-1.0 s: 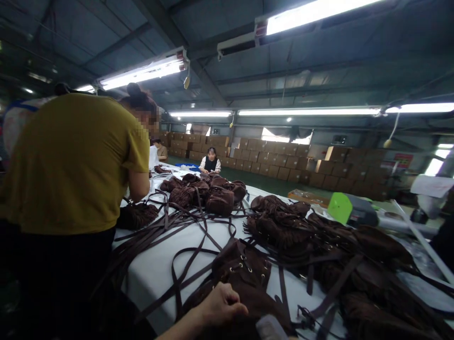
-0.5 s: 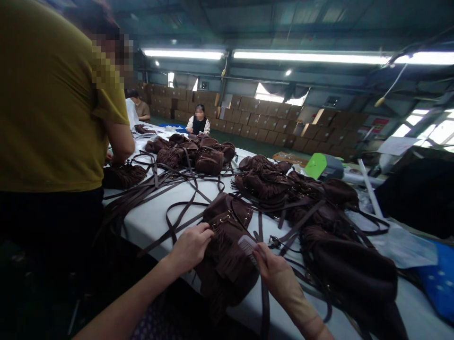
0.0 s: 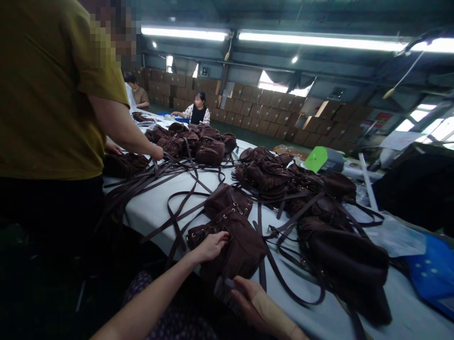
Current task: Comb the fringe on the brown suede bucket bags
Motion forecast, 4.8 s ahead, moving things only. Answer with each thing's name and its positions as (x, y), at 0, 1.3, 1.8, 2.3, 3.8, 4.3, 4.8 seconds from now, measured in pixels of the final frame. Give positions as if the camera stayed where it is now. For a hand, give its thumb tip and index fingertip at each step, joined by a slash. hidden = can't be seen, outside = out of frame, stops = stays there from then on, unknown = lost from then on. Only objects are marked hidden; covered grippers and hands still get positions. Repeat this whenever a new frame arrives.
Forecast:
brown suede fringed bucket bag: (230, 240) (223, 235) (222, 231) (222, 227) (212, 233) (216, 230) (222, 243)
translucent white plastic comb: (228, 288) (250, 290) hidden hidden (232, 256) (245, 251) (244, 235)
left hand: (227, 241)/(232, 237) (258, 254)/(257, 244) unknown
right hand: (234, 287)/(232, 286) (255, 289)/(249, 295) unknown

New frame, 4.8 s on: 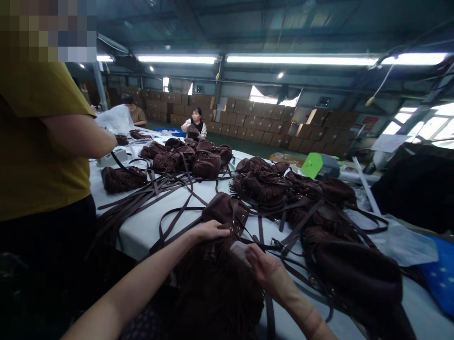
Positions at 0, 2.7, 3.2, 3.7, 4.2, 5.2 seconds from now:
brown suede fringed bucket bag: (220, 264) (220, 243) (222, 244) (214, 246) (212, 244) (224, 253)
translucent white plastic comb: (243, 254) (212, 321) (209, 319) (219, 279) (245, 278) (245, 277)
left hand: (231, 234)/(226, 238) (211, 208)/(209, 215) (211, 205)/(210, 212) (229, 273)/(229, 271) (223, 243)/(222, 251) (230, 265)/(231, 232)
right hand: (249, 253)/(245, 254) (230, 306)/(221, 303) (216, 316)/(216, 324) (224, 272)/(221, 278) (246, 273)/(244, 276) (250, 277)/(248, 276)

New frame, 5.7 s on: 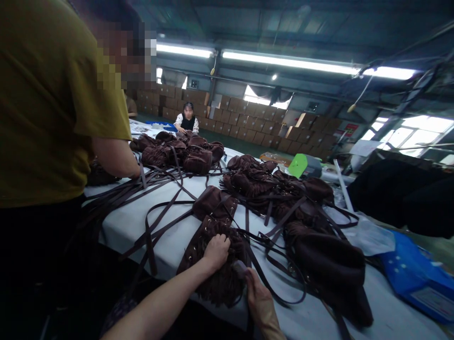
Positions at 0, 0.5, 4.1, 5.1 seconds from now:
brown suede fringed bucket bag: (215, 250) (222, 240) (206, 229) (209, 229)
translucent white plastic comb: (242, 271) (254, 240) (239, 268) (227, 270)
left hand: (228, 251)/(229, 243) (245, 217)/(239, 214) (218, 206)/(218, 203) (240, 246)/(239, 249)
right hand: (247, 274)/(243, 267) (262, 240)/(254, 240) (241, 266)/(239, 270) (229, 244)/(220, 244)

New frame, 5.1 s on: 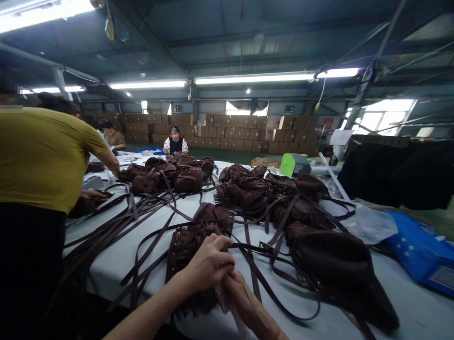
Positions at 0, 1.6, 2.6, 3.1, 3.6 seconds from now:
brown suede fringed bucket bag: (199, 251) (219, 241) (210, 267) (220, 259) (199, 280)
translucent white plastic comb: (223, 296) hidden hidden (301, 338) outside
left hand: (232, 264)/(233, 267) (198, 222)/(198, 225) (190, 259)/(191, 253) (198, 262)/(208, 250) (215, 222)/(213, 221)

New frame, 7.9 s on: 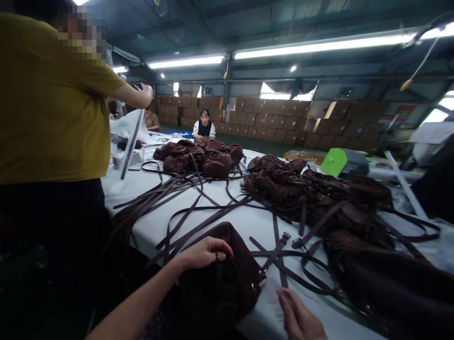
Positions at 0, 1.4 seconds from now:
brown suede fringed bucket bag: (219, 281) (239, 266)
translucent white plastic comb: (275, 300) (267, 251)
left hand: (224, 257)/(232, 256) (241, 215)/(241, 213)
right hand: (276, 292)/(274, 288) (272, 252)/(267, 256)

